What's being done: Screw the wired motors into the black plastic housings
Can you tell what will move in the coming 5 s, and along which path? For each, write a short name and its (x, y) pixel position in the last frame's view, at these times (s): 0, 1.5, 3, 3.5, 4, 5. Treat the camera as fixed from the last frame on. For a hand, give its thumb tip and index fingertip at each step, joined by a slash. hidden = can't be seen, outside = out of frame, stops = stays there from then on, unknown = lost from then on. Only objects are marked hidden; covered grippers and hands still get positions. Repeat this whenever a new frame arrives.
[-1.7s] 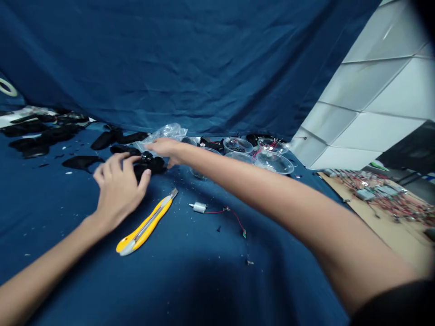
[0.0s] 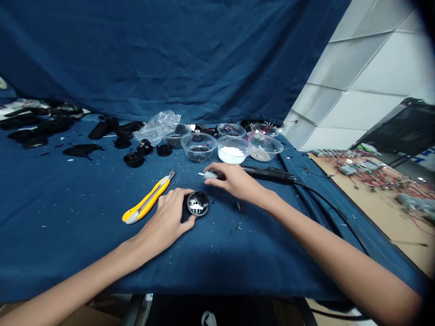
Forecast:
round black plastic housing: (198, 204) (219, 179) (214, 188) (215, 188) (214, 188) (220, 179)
small silver motor with wires: (211, 175) (234, 179) (226, 190) (225, 192) (221, 179) (229, 181)
left hand: (193, 214)/(195, 196) (215, 169)/(229, 173) (218, 185)/(219, 180) (217, 183)/(222, 179) (211, 173)/(228, 179) (226, 181)/(223, 174)
right hand: (205, 183)/(203, 174) (235, 184)/(232, 176) (223, 199)/(225, 189) (220, 202)/(223, 191) (229, 189)/(230, 171) (230, 189)/(233, 176)

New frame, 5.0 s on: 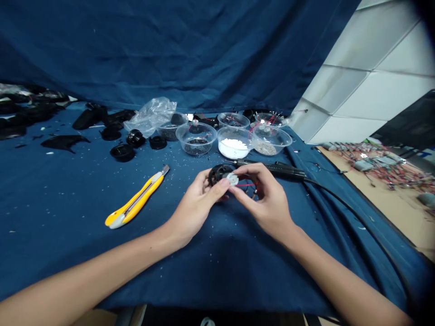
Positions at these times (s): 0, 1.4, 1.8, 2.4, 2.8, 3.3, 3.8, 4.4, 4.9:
round black plastic housing: (220, 177) (238, 187) (232, 196) (235, 213) (238, 218) (240, 218) (220, 167) (226, 196) (221, 189)
small silver motor with wires: (232, 180) hidden hidden hidden hidden hidden (226, 178) (229, 186) (223, 181)
left hand: (228, 179)/(224, 170) (233, 210)/(245, 177) (242, 221)/(239, 171) (244, 238)/(246, 190) (239, 238)/(250, 197) (246, 240)/(253, 194) (227, 188)/(218, 164) (237, 185)/(229, 193) (205, 147)/(207, 153)
right hand: (232, 190)/(236, 174) (231, 198)/(228, 193) (226, 207)/(221, 196) (226, 216)/(246, 226) (226, 216)/(240, 226) (227, 220)/(241, 227) (243, 175)/(233, 170) (234, 184)/(229, 196) (258, 205)/(250, 219)

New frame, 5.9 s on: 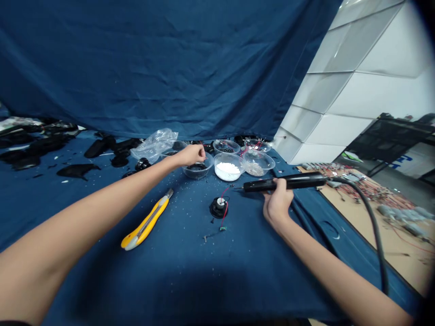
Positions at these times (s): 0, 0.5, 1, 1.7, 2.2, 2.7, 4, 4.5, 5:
round black plastic housing: (219, 208) (219, 208) (219, 208) (219, 208) (219, 208) (220, 199) (250, 218) (252, 218) (226, 200)
small silver motor with wires: (221, 202) (221, 202) (221, 202) (221, 202) (221, 202) (222, 196) hidden hidden (225, 191)
black corded electric screwdriver: (284, 183) (289, 193) (289, 194) (282, 195) (300, 196) (318, 199) hidden hidden (346, 184)
left hand: (203, 159)/(204, 158) (227, 181)/(227, 174) (239, 194)/(237, 199) (234, 194)/(233, 197) (219, 197)/(217, 199) (232, 207)/(235, 194) (253, 216)/(253, 205) (253, 213)/(255, 205) (229, 208)/(239, 201)
right hand: (276, 177)/(277, 180) (290, 182)/(286, 184) (290, 183)/(285, 183) (282, 184)/(282, 187) (300, 184)/(297, 187) (321, 181)/(314, 186) unknown

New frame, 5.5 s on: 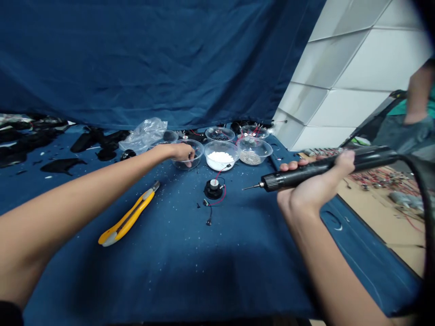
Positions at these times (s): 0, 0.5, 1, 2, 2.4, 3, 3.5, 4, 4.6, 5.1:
black corded electric screwdriver: (326, 168) (311, 172) (312, 172) (283, 180) (281, 180) (271, 184) (265, 186) stops
left hand: (189, 164)/(190, 162) (188, 165)/(186, 164) (190, 161)/(186, 160) (230, 191)/(233, 190) (232, 195)/(232, 195) (230, 194)/(231, 199) (231, 193)/(227, 200) (232, 191)/(227, 199) (232, 192)/(228, 199) (232, 199)/(235, 197)
right hand: (353, 152)/(322, 160) (340, 154)/(315, 164) (339, 157)/(315, 166) (300, 164)/(288, 171) (298, 165)/(286, 171) (286, 169)/(277, 175) (278, 172)/(269, 178) stops

